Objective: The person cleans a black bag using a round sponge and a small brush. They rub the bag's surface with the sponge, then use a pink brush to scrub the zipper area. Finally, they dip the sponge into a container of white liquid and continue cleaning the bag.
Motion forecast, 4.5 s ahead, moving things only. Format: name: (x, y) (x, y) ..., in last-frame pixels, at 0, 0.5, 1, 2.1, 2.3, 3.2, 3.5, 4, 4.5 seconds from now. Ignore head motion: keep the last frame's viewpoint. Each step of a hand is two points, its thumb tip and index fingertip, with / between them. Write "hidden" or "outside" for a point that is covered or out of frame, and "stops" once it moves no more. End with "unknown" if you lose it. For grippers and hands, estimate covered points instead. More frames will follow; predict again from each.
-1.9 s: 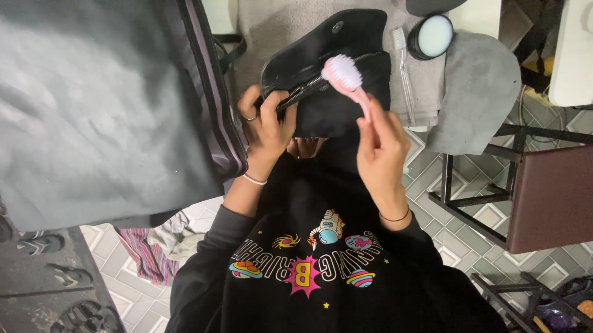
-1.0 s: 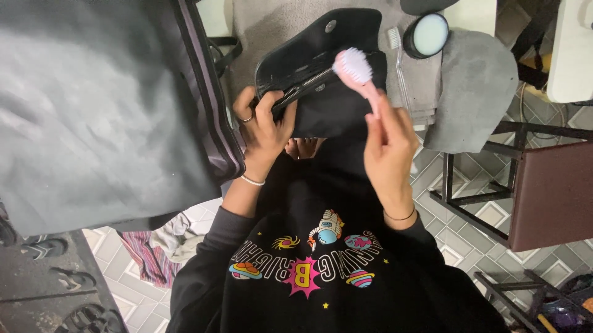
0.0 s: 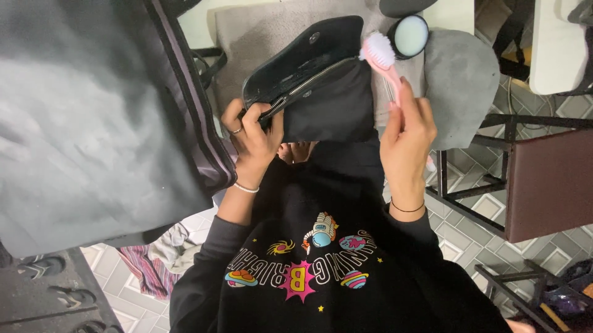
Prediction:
pink brush with white bristles: (390, 75) (380, 81) (371, 88) (354, 93) (347, 97) (311, 121) (306, 125) (310, 117) (312, 115)
left hand: (269, 102)/(264, 106) (271, 103)/(265, 109) (272, 103)/(265, 108) (276, 104)/(264, 108) (278, 103)/(263, 106) (272, 102)/(244, 107) (272, 100)/(242, 102) stops
right hand: (397, 104)/(400, 82) (385, 108)/(387, 87) (376, 112)/(377, 93) (361, 117)/(361, 98) (354, 121)/(354, 100) (319, 142)/(317, 124) (315, 143)/(312, 124) (319, 138)/(316, 118) (320, 137)/(319, 116)

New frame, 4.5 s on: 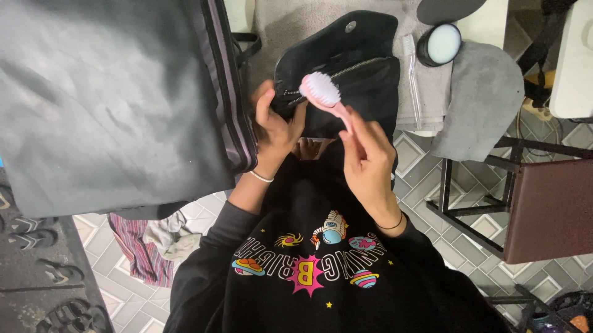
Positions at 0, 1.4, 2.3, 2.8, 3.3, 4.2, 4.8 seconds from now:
pink brush with white bristles: (340, 110) (347, 111) (417, 81) (411, 87) outside outside outside
black leather flap pouch: (341, 78) (340, 79) (341, 78) (340, 81) (334, 76) stops
left hand: (302, 89)/(269, 86) (302, 94)/(271, 88) (306, 93)/(276, 90) (306, 95)/(277, 90) (305, 94)/(275, 82) (315, 85)/(262, 50) (318, 86)/(270, 50)
right hand: (344, 132)/(346, 111) (350, 130)/(352, 111) (414, 108)/(417, 87) (421, 111)/(422, 91) outside outside (508, 29)/(505, 20)

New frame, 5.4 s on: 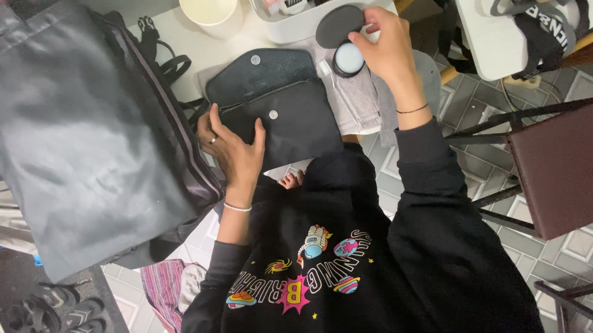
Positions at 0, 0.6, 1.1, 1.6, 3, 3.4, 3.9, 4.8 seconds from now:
round black sponge: (340, 27) (436, 58) (461, 99) (413, 100) (327, 112) (328, 112) (330, 112) (331, 127)
small black jar of white cream: (348, 59) (348, 59) (348, 59) (346, 60) (300, 130) (302, 130) (302, 128) (291, 133)
left hand: (257, 121)/(214, 108) (260, 123)/(224, 108) (345, 89)/(330, 49) (357, 76)/(336, 32) (309, 142)/(291, 113) (310, 142)/(291, 113) (307, 140)/(290, 111) (303, 143)/(279, 114)
right hand: (352, 33)/(356, 26) (451, 57)/(456, 45) (469, 91)/(474, 80) (416, 93)/(421, 82) (317, 112)/(326, 97) (316, 113)/(326, 98) (319, 112)/(327, 99) (327, 120)/(322, 111)

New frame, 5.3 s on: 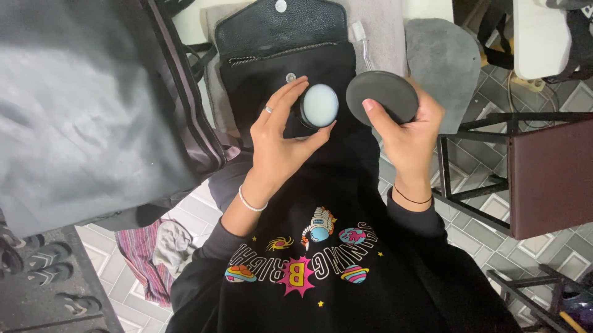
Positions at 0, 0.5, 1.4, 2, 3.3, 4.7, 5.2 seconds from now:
round black sponge: (382, 99) (368, 105) (330, 125) (332, 106) (413, 109) (391, 102) (345, 96)
small black jar of white cream: (317, 106) (317, 106) (309, 99) (306, 103) (326, 97) (381, 21) (381, 21)
left hand: (331, 123)/(306, 83) (328, 121)/(304, 84) (327, 115)/(298, 80) (329, 117)/(302, 79) (335, 112)/(319, 76) (264, 56)/(224, 29) (258, 60)/(221, 43)
right hand: (368, 99)/(377, 87) (359, 98)/(357, 84) (331, 118)/(318, 118) (336, 99)/(319, 88) (402, 110)/(408, 98) (385, 105)/(394, 92) (340, 97)/(343, 83)

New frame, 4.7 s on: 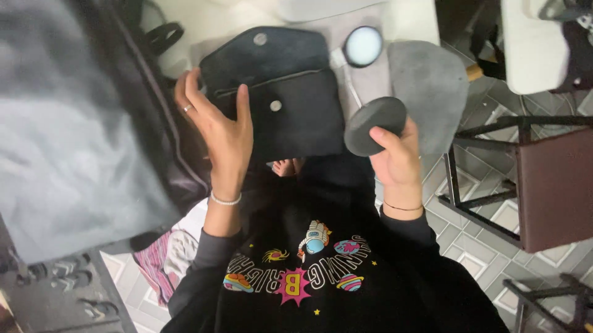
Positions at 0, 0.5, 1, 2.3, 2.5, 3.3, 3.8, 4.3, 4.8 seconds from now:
black leather flap pouch: (273, 95) (272, 97) (273, 101) (303, 117) (297, 121) (293, 119) (284, 122) (291, 119) (281, 126)
round black sponge: (375, 126) (329, 121) (333, 123) (273, 144) (270, 154) (268, 158) (262, 160) (253, 156) (254, 149)
left hand: (247, 88)/(205, 68) (241, 92)/(204, 79) (231, 106)/(194, 88) (240, 145)/(260, 126) (228, 141)/(253, 119) (219, 130)/(241, 111) (207, 136)/(238, 108) (212, 134)/(249, 106) (200, 128)/(250, 99)
right hand: (370, 129)/(378, 116) (325, 121)/(327, 108) (330, 123)/(329, 113) (272, 138)/(255, 133) (265, 151)/(246, 147) (264, 147)/(252, 147) (255, 152)/(244, 153) (253, 149)/(235, 149) (253, 144)/(233, 144)

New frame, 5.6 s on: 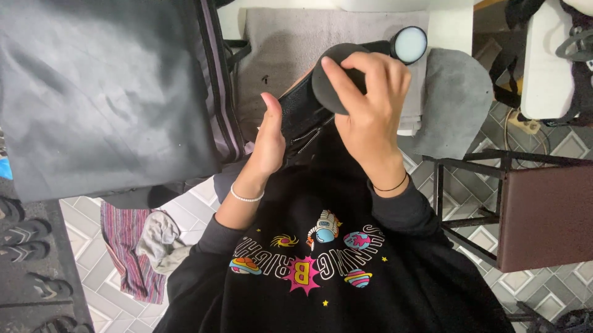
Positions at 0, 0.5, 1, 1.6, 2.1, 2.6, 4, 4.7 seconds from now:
round black sponge: (343, 79) (357, 73) (302, 118) (299, 109) (296, 112) (298, 114) (310, 116) (357, 81)
left hand: (267, 96)/(308, 81) (265, 95)/(297, 80) (255, 85)/(292, 81) (243, 82)/(287, 73) (245, 81)/(301, 96) (237, 76)/(270, 67) (248, 68)/(261, 64) (266, 73)/(296, 78)
right hand: (330, 80)/(323, 63) (368, 82)/(341, 52) (316, 110)/(284, 106) (327, 107)/(282, 90) (328, 119)/(279, 107) (325, 118)/(280, 105) (331, 126)/(292, 110) (366, 82)/(348, 57)

